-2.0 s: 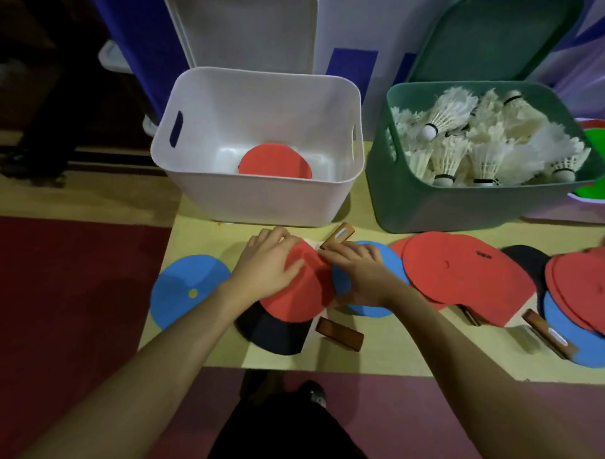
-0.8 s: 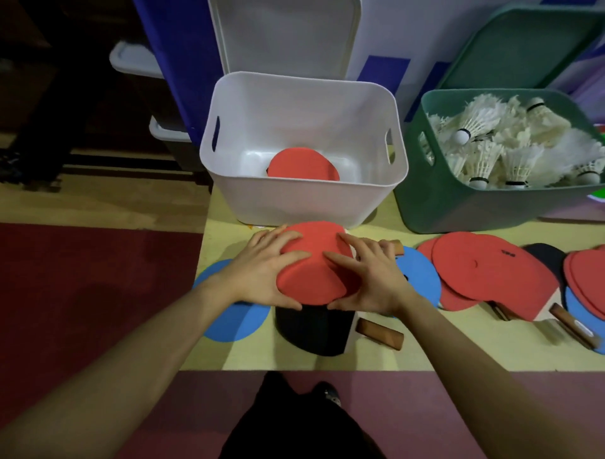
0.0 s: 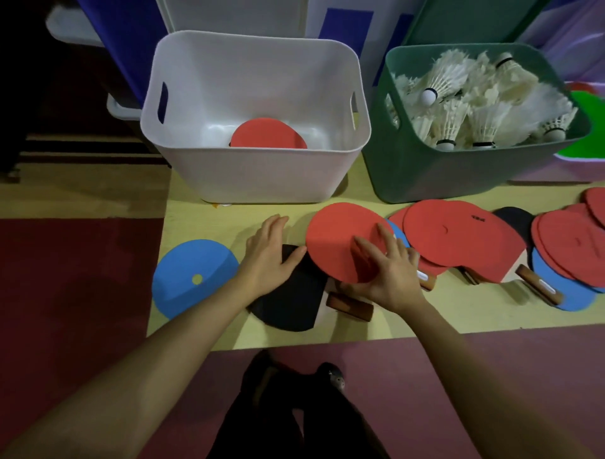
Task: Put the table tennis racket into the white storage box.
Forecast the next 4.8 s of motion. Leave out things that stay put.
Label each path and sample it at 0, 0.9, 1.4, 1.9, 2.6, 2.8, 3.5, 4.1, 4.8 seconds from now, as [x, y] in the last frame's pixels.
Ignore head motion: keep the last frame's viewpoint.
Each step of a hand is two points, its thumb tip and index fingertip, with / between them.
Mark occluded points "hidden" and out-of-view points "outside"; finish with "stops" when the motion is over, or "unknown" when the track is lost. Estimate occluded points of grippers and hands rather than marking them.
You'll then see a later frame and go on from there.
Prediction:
red table tennis racket: [350, 243] [371, 248] [361, 245] [362, 249] [330, 105] [317, 53] [291, 82] [260, 135] [254, 132]
black table tennis racket: [291, 292] [276, 282] [270, 273] [273, 264] [231, 83] [234, 30] [250, 152] [250, 152] hidden
left hand: [305, 245]/[285, 214] [312, 323]/[324, 292] [322, 283]/[264, 246] [313, 298]/[283, 250] [274, 190]/[266, 45] [262, 122]/outside [259, 97]/[259, 29] [239, 102]/[240, 75] [173, 232]/[176, 208]
right hand: [341, 284]/[356, 236] [369, 290]/[389, 250] [347, 283]/[372, 245] [344, 288]/[371, 251] [292, 177]/[338, 96] [289, 111]/[324, 29] [276, 101]/[293, 55] [257, 106]/[258, 85] [217, 241]/[228, 225]

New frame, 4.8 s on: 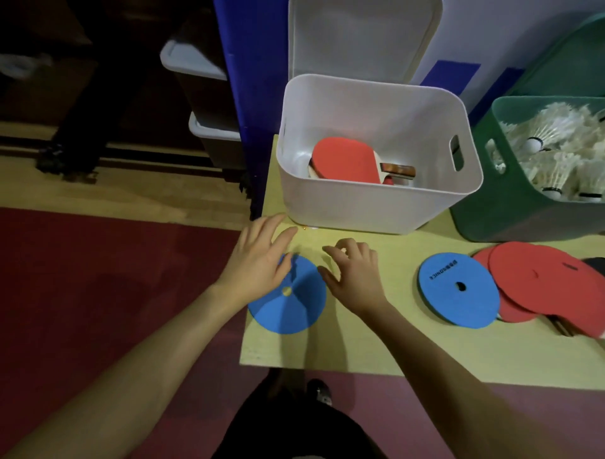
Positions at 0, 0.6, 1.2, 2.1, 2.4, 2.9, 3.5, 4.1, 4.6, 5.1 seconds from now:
blue flat marker disc: [287, 292] [288, 292] [419, 271] [459, 291] [466, 292] [543, 281] [556, 290] [560, 292] outside outside
red flat marker disc: [532, 275] [532, 275] [532, 275] [532, 275] [532, 275] [544, 264] [558, 250] [560, 251] outside outside
left hand: [288, 252]/[289, 230] [290, 284]/[285, 251] [393, 256]/[411, 234] [447, 269]/[442, 243] [457, 267]/[464, 247] [531, 256]/[529, 231] [564, 287]/[538, 247] [564, 288]/[538, 246] outside outside
right hand: [320, 264]/[327, 248] [316, 277]/[317, 263] [454, 261]/[449, 240] [480, 277]/[483, 260] [482, 278]/[482, 253] [575, 264]/[576, 246] [575, 279]/[592, 267] [598, 277]/[596, 258] outside outside

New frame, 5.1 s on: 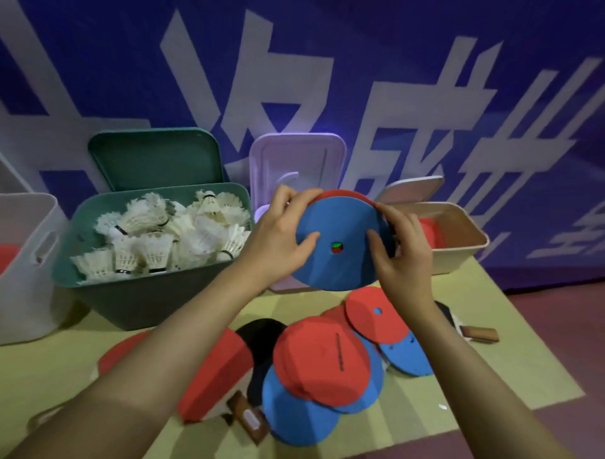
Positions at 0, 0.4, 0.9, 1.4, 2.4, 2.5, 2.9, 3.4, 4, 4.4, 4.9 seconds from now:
blue flat marker disc: [338, 244] [422, 218] [447, 206] [429, 239] stops
red flat marker disc: [342, 194] [427, 173] [448, 174] [417, 219] stops
red flat marker disc: [376, 313] [376, 313] [376, 313] [376, 313] [377, 311] [379, 310] [387, 304] [386, 326] [391, 322] [386, 326] [399, 316]
blue flat marker disc: [401, 298] [401, 298] [401, 298] [401, 298] [401, 298] [401, 298] [401, 298] [401, 298] [385, 289] [383, 290] [397, 280]
blue flat marker disc: [410, 353] [410, 353] [410, 353] [410, 353] [410, 353] [410, 353] [410, 353] [417, 355] [429, 328] hidden hidden
left hand: [315, 232]/[315, 191] [407, 203]/[409, 171] [434, 192]/[436, 171] [419, 225]/[410, 212] [371, 317]/[353, 288] [371, 317]/[357, 284] [372, 302]/[361, 270] [388, 323]/[366, 292] [381, 318]/[357, 292] [382, 319]/[359, 287] [390, 308]/[374, 282]
right hand: [374, 230]/[377, 206] [460, 203]/[464, 182] [480, 190]/[480, 171] [440, 224]/[436, 211] [392, 301]/[389, 284] [395, 298]/[390, 279] [411, 284]/[402, 267] [419, 341]/[428, 319] [421, 296]/[414, 288] [397, 315]/[405, 295] [419, 302]/[417, 285]

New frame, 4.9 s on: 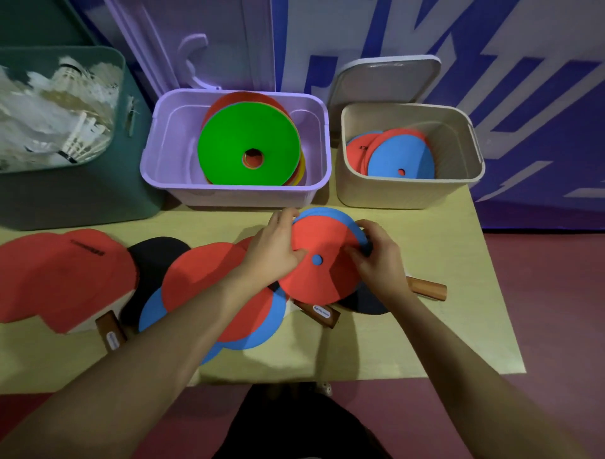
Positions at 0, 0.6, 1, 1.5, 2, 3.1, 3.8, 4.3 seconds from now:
red flat marker disc: [318, 259] [412, 123] [403, 158] [374, 159] stops
blue flat marker disc: [329, 215] [433, 68] [415, 126] [382, 137] stops
stack of red and blue marker discs: [219, 289] [219, 289] [219, 289] [219, 289] [221, 293] [233, 301] [222, 301] [217, 303]
left hand: [306, 249]/[296, 213] [387, 115]/[384, 69] [384, 150]/[382, 122] [348, 121]/[335, 108] [205, 246]/[206, 228] [192, 284]/[186, 253] [193, 283]/[183, 244] [181, 305]/[176, 254]
right hand: [348, 246]/[353, 225] [455, 120]/[478, 81] [436, 148]/[438, 123] [393, 129]/[389, 114] [248, 253]/[262, 243] [262, 298]/[283, 281] [236, 274]/[236, 247] [230, 285]/[223, 255]

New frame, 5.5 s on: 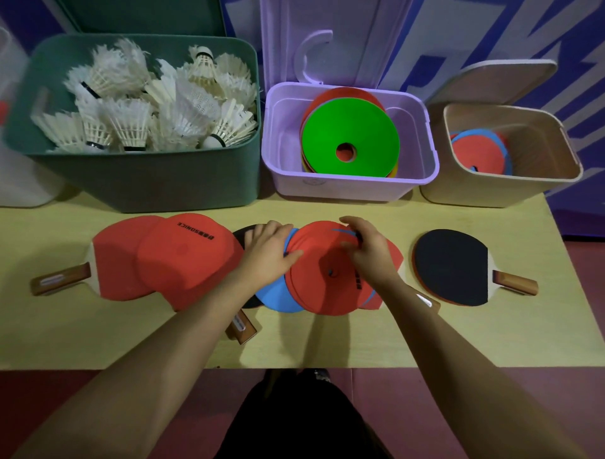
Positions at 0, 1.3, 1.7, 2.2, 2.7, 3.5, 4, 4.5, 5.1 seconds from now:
stack of red and blue marker discs: [329, 268] [510, 145] [482, 148] stops
blue flat marker disc: [280, 284] [280, 284] [280, 284] [280, 284] [288, 271] [240, 246] [176, 256] [175, 259] [283, 173]
red flat marker disc: [183, 252] [183, 252] [183, 252] [183, 252] [183, 252] [183, 252] [194, 218] [196, 217] [315, 92]
left hand: [301, 247]/[293, 220] [489, 135]/[499, 107] [486, 118]/[466, 105] [308, 166]/[302, 159] [264, 268]/[261, 231] [216, 226]/[227, 191] [157, 240]/[147, 226] [158, 236]/[157, 213] [244, 130]/[245, 105]
right hand: [346, 247]/[339, 223] [545, 122]/[543, 100] [520, 120]/[512, 107] [347, 156]/[340, 150] [294, 265]/[327, 237] [286, 228]/[285, 223] [196, 243]/[224, 227] [203, 245]/[214, 227] [335, 161]/[355, 120]

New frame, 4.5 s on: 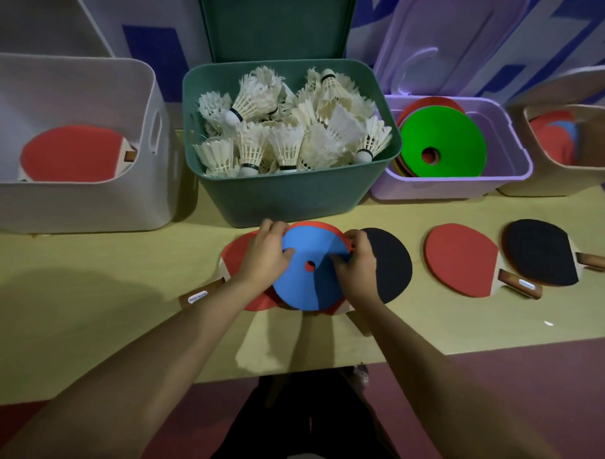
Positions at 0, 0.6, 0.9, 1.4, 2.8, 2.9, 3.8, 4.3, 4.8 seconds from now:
blue flat marker disc: [310, 267] [469, 179] [592, 144] outside [563, 152] stops
red flat marker disc: [319, 226] [509, 111] outside outside [550, 123] stops
black table tennis racket: [542, 252] [542, 252] [542, 252] [542, 252] [546, 252] [537, 253] [525, 243] [534, 234] [537, 237]
red table tennis racket: [462, 259] [462, 259] [462, 259] [462, 259] [462, 259] [462, 259] [462, 259] [462, 257] [477, 261]
left hand: [294, 246]/[287, 226] [470, 147]/[469, 126] outside outside [564, 226]/[542, 205] [550, 250]/[523, 220] [521, 231]/[500, 212] [505, 260]/[463, 239] [521, 277]/[468, 248]
right hand: [334, 251]/[342, 234] [531, 167]/[557, 133] outside outside [579, 264]/[561, 220] [576, 282]/[556, 230] [549, 278]/[537, 231] [550, 268]/[541, 232] [563, 273]/[540, 237]

